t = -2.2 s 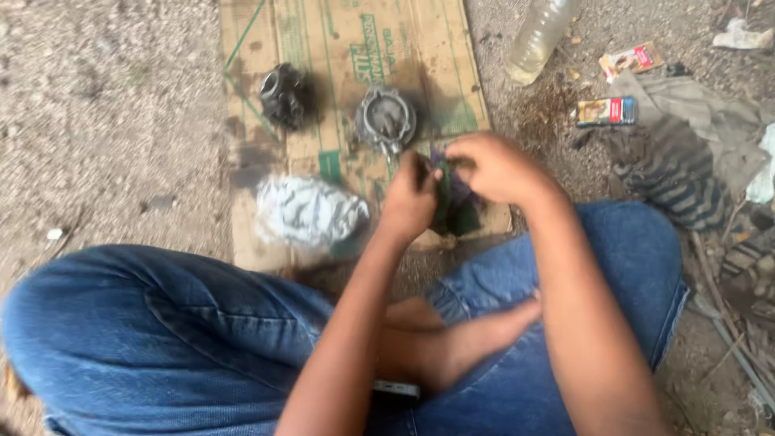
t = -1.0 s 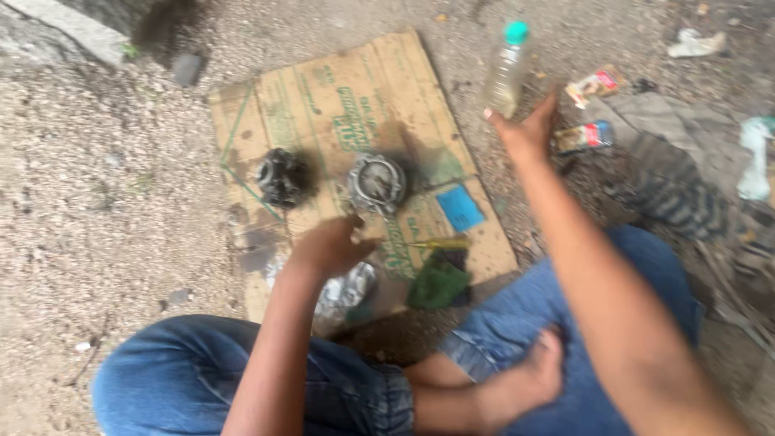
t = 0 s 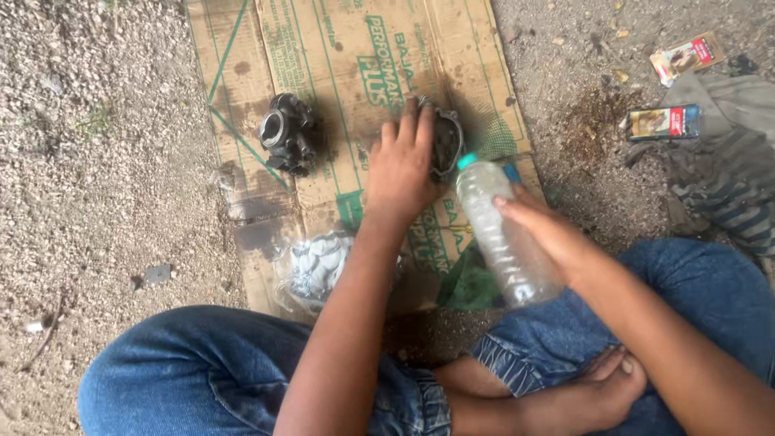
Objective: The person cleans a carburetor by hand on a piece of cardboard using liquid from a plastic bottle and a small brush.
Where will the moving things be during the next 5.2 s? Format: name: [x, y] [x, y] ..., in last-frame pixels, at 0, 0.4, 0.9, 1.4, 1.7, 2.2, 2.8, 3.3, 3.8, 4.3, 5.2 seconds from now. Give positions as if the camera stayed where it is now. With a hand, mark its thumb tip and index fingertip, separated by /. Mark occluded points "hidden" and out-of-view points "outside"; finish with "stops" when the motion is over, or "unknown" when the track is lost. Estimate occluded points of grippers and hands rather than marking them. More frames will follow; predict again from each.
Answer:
clear plastic bottle with green cap: [506, 233] [509, 231] [514, 231] [511, 230] [512, 231] [520, 225] [520, 227] [532, 216] [546, 220] [544, 225] [619, 115]
round metal carburetor bowl: [438, 142] [441, 134] [445, 135] [442, 136] [443, 135] [441, 135] [440, 137] [442, 120] [448, 129] stops
left hand: [438, 183]/[425, 101] [436, 182]/[428, 96] [437, 183]/[431, 99] [434, 182]/[431, 98] [435, 182]/[431, 99] [433, 184]/[431, 98] [434, 186]/[431, 97] [435, 166]/[423, 69] [444, 175]/[434, 71] [440, 179]/[435, 75] [436, 177]/[425, 78]
right hand: [498, 199]/[483, 183] [500, 198]/[482, 188] [503, 198]/[485, 188] [503, 197]/[485, 186] [503, 198]/[484, 189] [510, 190]/[492, 193] [511, 192]/[492, 199] [523, 180]/[504, 196] [540, 178]/[514, 193] [534, 185]/[515, 203] [585, 129]/[652, 93]

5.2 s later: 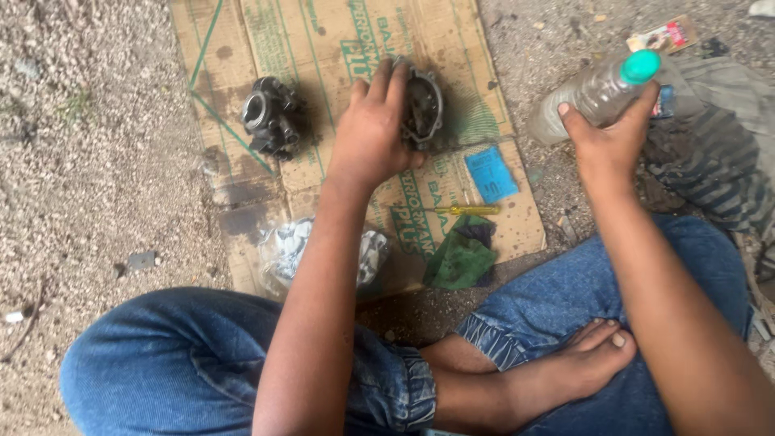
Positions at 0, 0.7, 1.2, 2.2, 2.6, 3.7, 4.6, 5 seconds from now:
round metal carburetor bowl: [419, 107] [407, 113] [417, 130] [427, 125] stops
small yellow-handled brush tool: [458, 210] [455, 203] [469, 133] [453, 127] [448, 134] [449, 124] [450, 125] [446, 137]
left hand: [416, 163]/[402, 63] [405, 164]/[394, 72] [395, 174]/[418, 90] [402, 165]/[433, 93] [399, 161]/[435, 90] [400, 169]/[434, 94] [402, 162]/[435, 95] [404, 160]/[438, 94]
right hand: [561, 113]/[625, 76] [467, 210]/[467, 190] [488, 161]/[476, 136] [469, 159]/[456, 144] [464, 160]/[452, 146] [466, 160]/[454, 146] stops

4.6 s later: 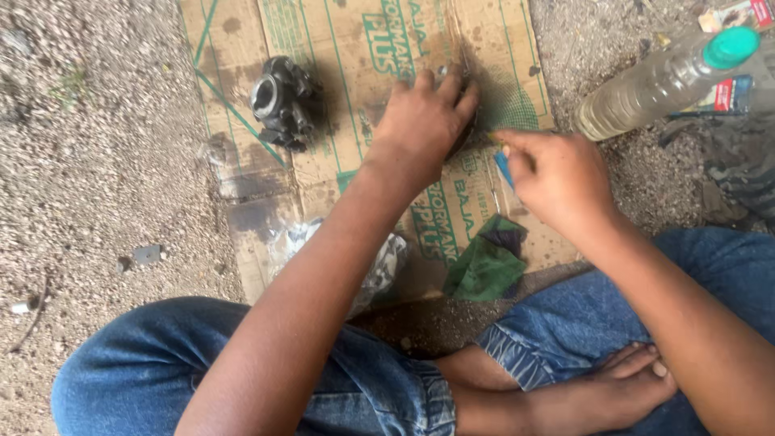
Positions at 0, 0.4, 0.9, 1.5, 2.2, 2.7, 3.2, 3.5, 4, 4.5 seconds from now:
small yellow-handled brush tool: [493, 138] [485, 150] [490, 142] [479, 151] [473, 158] [487, 152] [491, 155] [494, 150] [493, 148] [499, 145]
right hand: [507, 160]/[491, 140] [506, 164]/[492, 143] [507, 162]/[492, 142] [501, 168]/[487, 149] [494, 172]/[479, 155] [504, 165]/[492, 147] [507, 164]/[493, 151] [508, 161]/[495, 149] [500, 155]/[486, 141] [511, 160]/[497, 142]

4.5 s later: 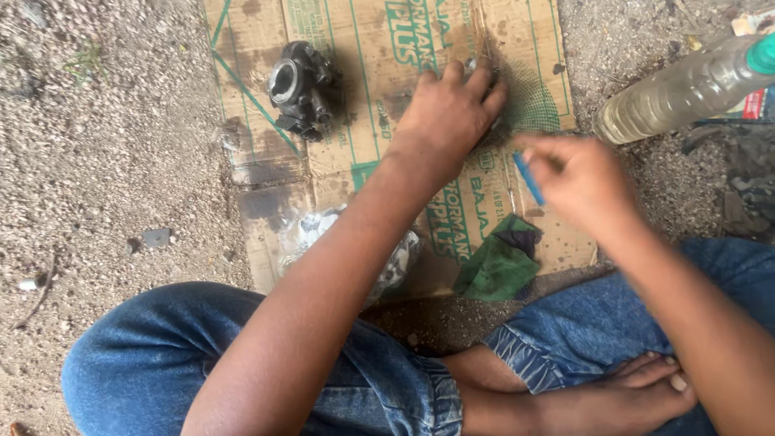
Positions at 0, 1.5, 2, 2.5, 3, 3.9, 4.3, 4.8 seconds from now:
small yellow-handled brush tool: [517, 144] [507, 161] [497, 167] [508, 168] [497, 168] [490, 165] [505, 155] [499, 157]
right hand: [529, 160]/[515, 141] [520, 176]/[507, 154] [504, 187]/[491, 165] [517, 177]/[503, 153] [519, 182]/[510, 168] [508, 182]/[495, 161] [514, 178]/[502, 157] [507, 176]/[495, 154]

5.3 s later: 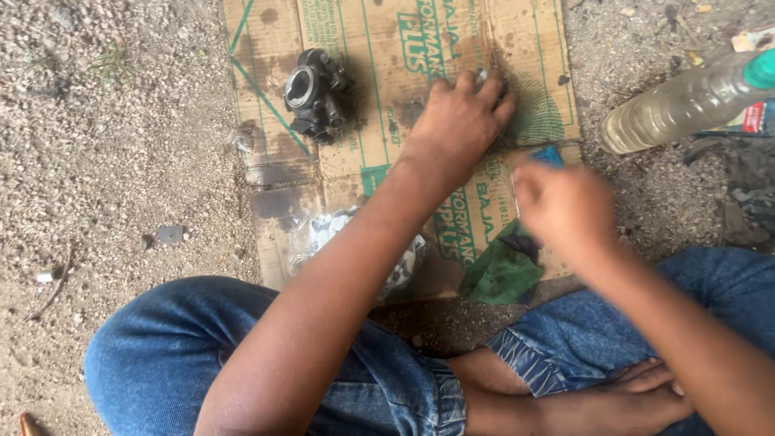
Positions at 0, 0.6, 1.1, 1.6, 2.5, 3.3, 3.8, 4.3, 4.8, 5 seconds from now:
left hand: [464, 151]/[507, 89] [461, 153]/[512, 92] [461, 154]/[511, 95] [460, 155]/[511, 92] [452, 160]/[507, 92] [456, 153]/[510, 86] [454, 158]/[503, 93] [454, 160]/[508, 86] stops

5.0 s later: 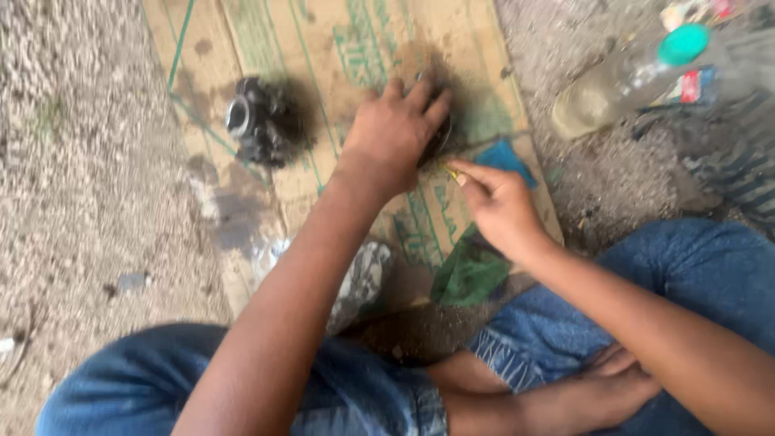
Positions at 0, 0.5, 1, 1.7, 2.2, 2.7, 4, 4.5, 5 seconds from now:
small yellow-handled brush tool: [454, 173] [456, 169] [455, 173] [455, 167] [458, 171] [458, 169] [464, 155] [464, 165] [464, 165]

